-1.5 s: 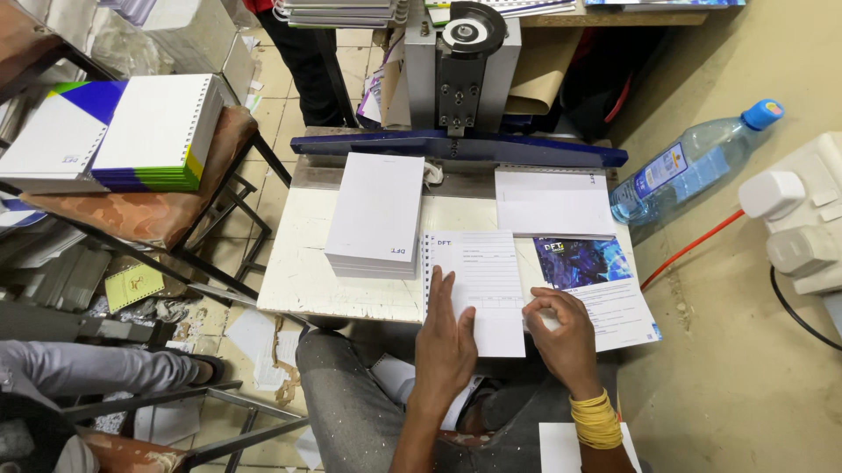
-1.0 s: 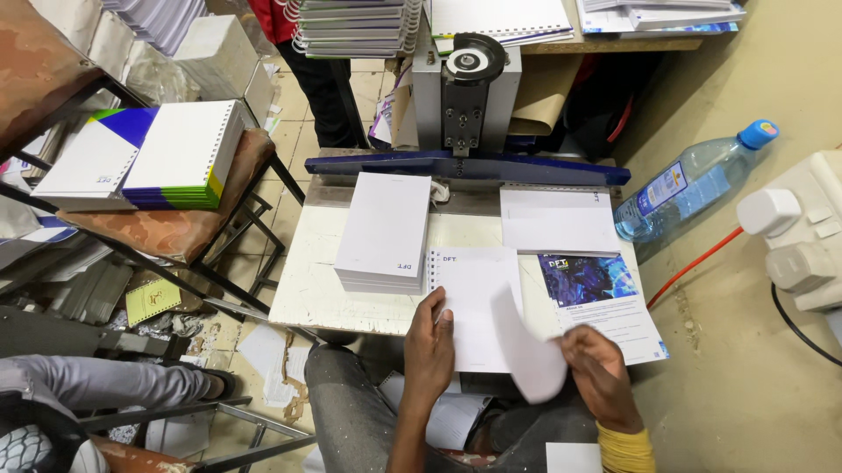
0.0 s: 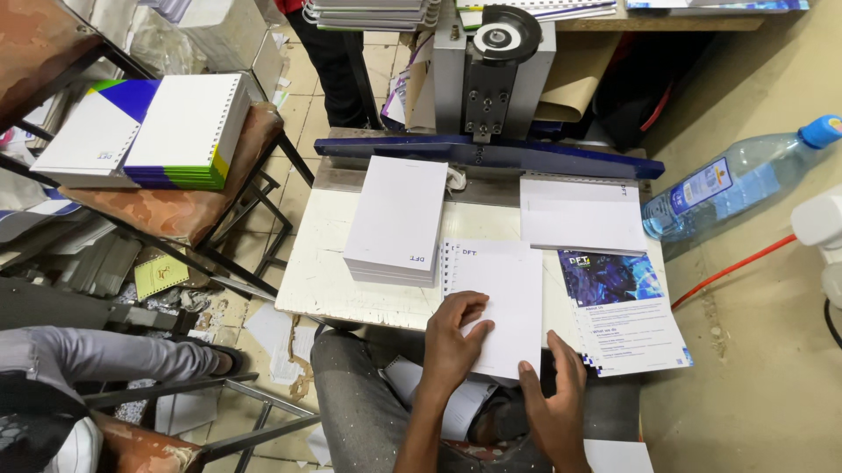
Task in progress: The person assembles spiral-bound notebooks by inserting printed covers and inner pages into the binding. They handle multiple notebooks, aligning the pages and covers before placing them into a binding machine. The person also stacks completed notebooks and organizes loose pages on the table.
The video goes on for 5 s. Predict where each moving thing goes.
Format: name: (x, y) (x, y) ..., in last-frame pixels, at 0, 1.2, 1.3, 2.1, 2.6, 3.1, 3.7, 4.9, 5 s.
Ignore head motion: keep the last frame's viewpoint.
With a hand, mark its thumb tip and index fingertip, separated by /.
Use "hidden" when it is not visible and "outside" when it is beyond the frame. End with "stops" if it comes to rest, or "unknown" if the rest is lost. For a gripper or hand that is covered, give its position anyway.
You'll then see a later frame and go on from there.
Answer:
bunch of white punched pages: (492, 307) (485, 309) (485, 307) (479, 293) (478, 296) stops
left hand: (491, 327)/(488, 306) (470, 302)/(453, 332) (468, 302)/(449, 331) (457, 288)/(466, 299) (455, 292)/(461, 303) (454, 299)/(459, 297) (444, 297)/(452, 298) (453, 298)/(458, 303) (451, 298)/(457, 300)
right hand: (526, 373)/(547, 343) (513, 395)/(524, 368) (534, 388)/(518, 394) (545, 351)/(540, 344) (471, 367)/(470, 335) (558, 343)/(535, 312) (555, 338)/(534, 310) (510, 361)/(529, 309) (550, 343)/(545, 304)

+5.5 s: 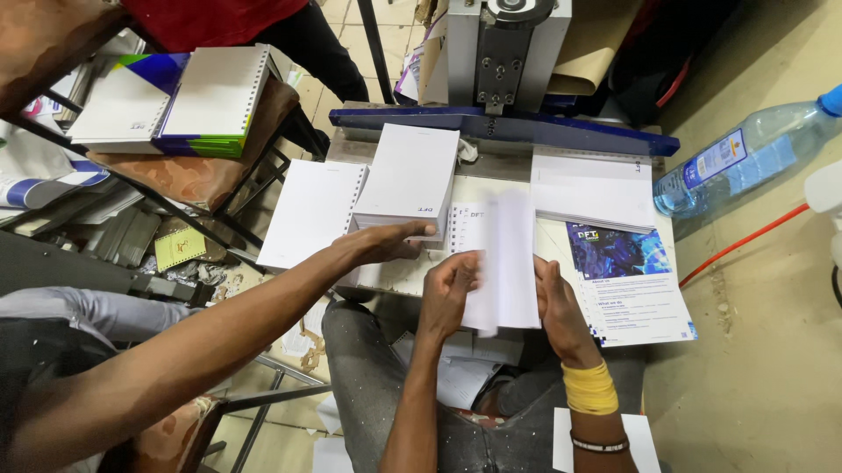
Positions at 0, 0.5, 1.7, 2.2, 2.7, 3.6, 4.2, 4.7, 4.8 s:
bunch of white punched pages: (500, 263) (528, 279) (496, 313) (480, 328) (497, 314) (456, 337) (463, 335) stops
left hand: (475, 265)/(480, 276) (491, 274)/(493, 264) (428, 281)/(513, 282) (426, 316)/(422, 316) (435, 291)/(446, 300) (426, 340)/(429, 320) (421, 342)/(498, 343) (452, 326)/(480, 307) (448, 331)/(475, 316)
right hand: (555, 273)/(530, 260) (561, 284)/(547, 267) (534, 333)/(512, 320) (545, 334)/(524, 320) (553, 351)/(533, 317) (530, 354)/(508, 340) (539, 364)/(518, 366) (536, 367)/(512, 358) (535, 365)/(508, 341)

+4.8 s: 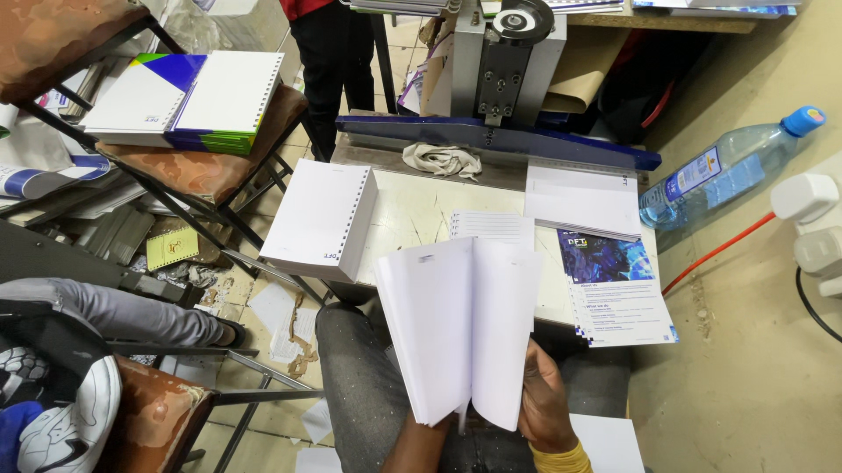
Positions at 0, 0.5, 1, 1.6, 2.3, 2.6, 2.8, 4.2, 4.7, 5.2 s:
bunch of white punched pages: (460, 328) (461, 325) (499, 309) (507, 285) (497, 290) (496, 291) (492, 291) (507, 271) (503, 281) hidden
blue printed cover sheet: (614, 286) (614, 286) (614, 286) (614, 286) (614, 286) (615, 288) (646, 280) (507, 276) (507, 279) hidden
left hand: (443, 332)/(470, 318) (426, 342)/(448, 320) (455, 281)/(453, 302) (477, 287)/(468, 265) (473, 295)/(471, 298) (473, 293)/(471, 295) (470, 293)/(459, 291) (486, 273)/(484, 254) (473, 283)/(482, 282) (486, 279)/(487, 283)
right hand: (529, 359)/(502, 338) (536, 360)/(530, 349) (516, 344)/(517, 317) (526, 304)/(527, 321) (601, 359)/(592, 323) (606, 337)/(596, 329) (659, 310)/(650, 318) (539, 279)/(530, 264) (541, 294)/(532, 312) outside

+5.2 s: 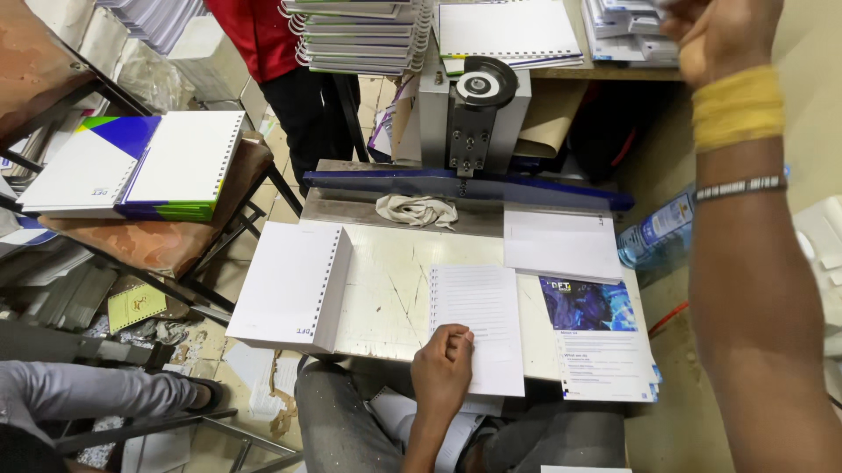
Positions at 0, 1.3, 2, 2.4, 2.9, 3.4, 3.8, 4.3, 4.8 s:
bunch of white punched pages: hidden (474, 329) (472, 324) (473, 324) (469, 326) (468, 327) (465, 329) (449, 327) (478, 335)
left hand: (468, 343)/(470, 345) (491, 378)/(492, 374) (462, 328)/(465, 345) (464, 343)/(459, 352) (463, 342)/(458, 344) (450, 330)/(421, 360) (443, 330)/(426, 360) (445, 331)/(427, 356) (446, 339)/(424, 318)
right hand: outside/(746, 6) (552, 376)/(541, 353) (479, 382)/(484, 361) (464, 409)/(465, 382) (493, 389)/(503, 359) (460, 410)/(471, 365) (501, 403)/(518, 369) (504, 376)/(520, 345) (519, 365)/(503, 329)

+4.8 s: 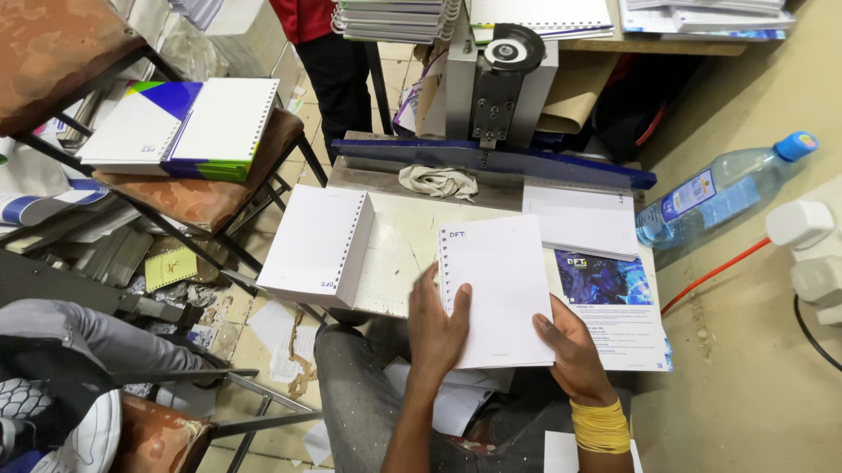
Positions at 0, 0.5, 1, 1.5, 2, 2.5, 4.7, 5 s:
bunch of white punched pages: (496, 292) (504, 299) (495, 298) (508, 294) (493, 325) (463, 339) (481, 318) (492, 289)
left hand: (465, 293)/(445, 274) (489, 309)/(455, 270) (472, 310)/(478, 299) (474, 310)/(475, 300) (434, 304)/(461, 287) (411, 330)/(407, 338) (445, 306)/(441, 317) (466, 302)/(444, 300)
right hand: (534, 319)/(520, 289) (533, 312)/(531, 289) (521, 333)/(511, 329) (538, 325)/(531, 317) (542, 348)/(532, 325) (535, 351)/(514, 339) (523, 359)/(516, 324) (530, 306)/(518, 286)

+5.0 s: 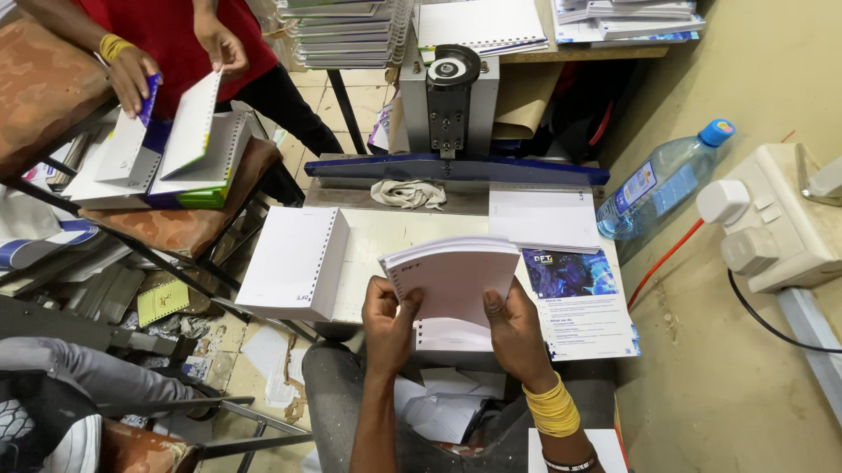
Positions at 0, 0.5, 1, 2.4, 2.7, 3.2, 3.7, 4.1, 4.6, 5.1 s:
bunch of white punched pages: (451, 286) (448, 307) (452, 298) (453, 318) (454, 319) (453, 319) (453, 319) (454, 319) (435, 319) (432, 320)
blue printed cover sheet: (576, 301) (576, 301) (576, 301) (576, 301) (572, 295) (571, 300) (571, 298) (523, 279) (464, 303) (463, 309)
left hand: (428, 300)/(408, 301) (432, 311)/(428, 304) (434, 313)/(434, 314) (430, 326)/(427, 336) (431, 323)/(428, 333) (430, 326)/(425, 336) (431, 325)/(427, 337) (430, 324)/(427, 336) (428, 317)/(429, 331) (423, 309)/(431, 333)
right hand: (487, 299)/(475, 281) (479, 317)/(475, 304) (517, 351)/(522, 306) (569, 364)/(558, 342) (576, 342)/(566, 329) (561, 363)/(559, 339) (563, 355)/(557, 338) (533, 337)/(520, 324) (465, 345)/(463, 344) (458, 347)/(457, 354)

